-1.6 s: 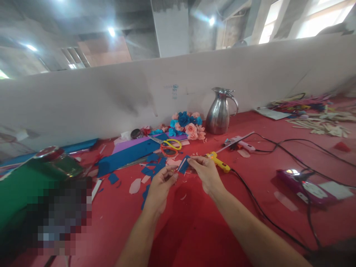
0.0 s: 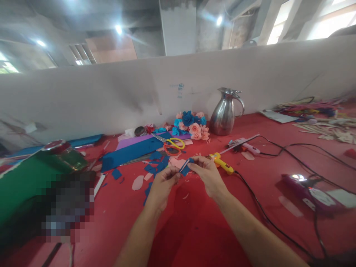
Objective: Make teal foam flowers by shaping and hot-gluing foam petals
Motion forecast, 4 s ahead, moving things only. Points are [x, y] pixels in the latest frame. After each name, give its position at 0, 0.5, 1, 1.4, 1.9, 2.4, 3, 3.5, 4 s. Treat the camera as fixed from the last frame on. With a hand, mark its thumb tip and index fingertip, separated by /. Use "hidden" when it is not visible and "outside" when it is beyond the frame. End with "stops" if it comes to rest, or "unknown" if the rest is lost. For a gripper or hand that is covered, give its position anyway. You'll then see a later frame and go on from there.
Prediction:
teal foam piece on a thin stem: [186, 168] [187, 170] [187, 175] [172, 159] [172, 161] [170, 163] [169, 164] [170, 165] [171, 167]
left hand: [182, 175]/[182, 174] [178, 170]/[180, 170] [184, 179]/[184, 179] [173, 166]/[172, 166] [172, 168]/[171, 168] [171, 171]/[171, 170] [172, 171]/[170, 170] [173, 172]/[170, 172] [174, 172]/[171, 174]
right hand: [187, 164]/[188, 163] [186, 163]/[186, 164] [184, 169]/[183, 169] [177, 176]/[178, 173] [178, 181]/[174, 183] [181, 180]/[176, 181] [180, 180]/[176, 182] [177, 182]/[178, 185] [177, 183]/[177, 186]

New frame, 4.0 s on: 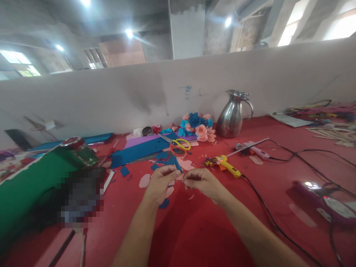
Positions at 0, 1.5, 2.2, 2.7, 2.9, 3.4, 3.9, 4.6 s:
teal foam piece on a thin stem: [179, 166] [179, 167] [189, 171] [188, 169] [187, 169] [179, 166] [180, 167] [180, 169]
left hand: [181, 172]/[178, 173] [186, 176]/[180, 178] [187, 177]/[185, 180] [189, 177]/[187, 179] [190, 176]/[189, 179] [184, 170]/[186, 172] [184, 171]/[183, 170] [183, 171]/[181, 175]
right hand: [184, 183]/[183, 185] [188, 176]/[185, 175] [194, 174]/[193, 177] [193, 173]/[191, 167] [189, 174]/[187, 171] [184, 177]/[184, 178] stops

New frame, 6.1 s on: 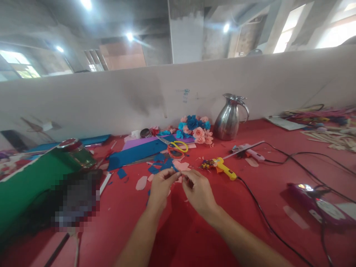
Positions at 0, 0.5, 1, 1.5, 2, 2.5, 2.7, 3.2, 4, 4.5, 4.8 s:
teal foam piece on a thin stem: [176, 170] [177, 170] [175, 170] [176, 167] [172, 175] [169, 178] [171, 177] [178, 176] [180, 171] [183, 171] [183, 172]
left hand: [182, 174]/[179, 177] [179, 173]/[177, 176] [178, 173]/[175, 174] [179, 173]/[176, 175] [177, 180]/[173, 183] [177, 184]/[170, 187] [176, 180]/[170, 185] [181, 181]/[176, 185] [177, 178]/[177, 175] [179, 180]/[179, 177] [181, 180]/[180, 178]
right hand: [186, 179]/[178, 173] [185, 178]/[179, 177] [179, 179]/[177, 179] [178, 180]/[177, 183] [177, 186]/[176, 192] [175, 188]/[175, 194] [178, 187]/[175, 190] [181, 178]/[181, 175] [185, 174]/[185, 171] [185, 174]/[184, 176] [186, 175]/[186, 179]

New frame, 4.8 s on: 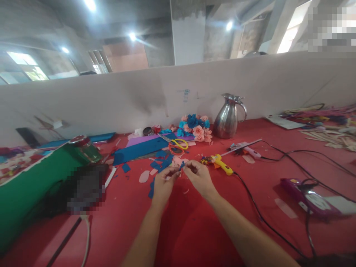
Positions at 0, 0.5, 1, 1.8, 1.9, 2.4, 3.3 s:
teal foam piece on a thin stem: [182, 165] [167, 162] [156, 161] stops
yellow and orange scissors: [175, 145] [175, 145] [170, 144] [171, 158] [174, 167] [176, 177] [177, 180]
left hand: [180, 173]/[179, 172] [168, 166]/[166, 164] [158, 165]/[157, 165] [154, 165]/[151, 166] [155, 165]/[152, 166] [159, 167]/[157, 166] [161, 167]/[159, 168]
right hand: [185, 168]/[185, 172] [189, 160]/[186, 151] [174, 151]/[175, 144] [169, 167]/[169, 151] [171, 183]/[171, 161] [178, 191]/[178, 171] [180, 188]/[175, 172]

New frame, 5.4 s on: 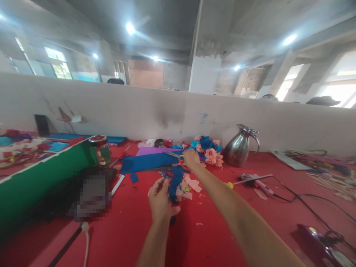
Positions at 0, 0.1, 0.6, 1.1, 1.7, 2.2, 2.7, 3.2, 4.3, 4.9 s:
teal foam piece on a thin stem: [164, 175] [165, 175] [196, 186] [195, 188] [195, 185] [193, 184] [195, 187] [196, 192] [192, 191] [189, 190]
yellow and orange scissors: [181, 156] [181, 158] [188, 158] stops
left hand: [169, 179]/[166, 179] [172, 179]/[169, 179] [196, 188]/[196, 188] [196, 189]/[195, 191] [198, 190]/[196, 191] [195, 188]/[193, 187] [198, 194]/[195, 192] [197, 194]/[194, 192] [193, 190]/[190, 194] [187, 183]/[191, 184]
right hand: [184, 158]/[183, 156] [186, 157]/[182, 155] [198, 195]/[195, 198] [197, 198]/[194, 201] [199, 196]/[195, 195] [206, 188]/[206, 195] [200, 198]/[195, 201] [202, 196]/[199, 198] [195, 200]/[194, 204] [194, 201]/[194, 206]

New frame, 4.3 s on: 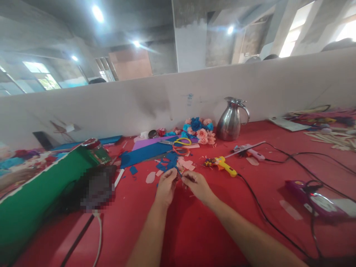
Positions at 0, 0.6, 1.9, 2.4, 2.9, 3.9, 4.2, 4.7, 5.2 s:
teal foam piece on a thin stem: [179, 172] [176, 171] [152, 171] [165, 175] [160, 173] [168, 177] [170, 177] stops
yellow hot glue gun: [225, 165] [225, 165] [225, 165] [225, 165] [225, 165] [211, 161] [213, 162] [208, 174] [203, 178]
teal foam petal: hidden hidden hidden [180, 177] [178, 173] [181, 182] [181, 184] stops
left hand: [178, 171]/[178, 175] [172, 166]/[178, 166] [157, 171]/[157, 172] [179, 175]/[176, 174] [176, 170]/[174, 173] unknown
right hand: [182, 179]/[182, 182] [181, 180]/[182, 184] [183, 183]/[182, 188] [181, 180]/[181, 181] [187, 171]/[189, 179] [208, 162]/[208, 162] [207, 169]/[210, 167] [203, 180]/[209, 186] [198, 184]/[207, 190]

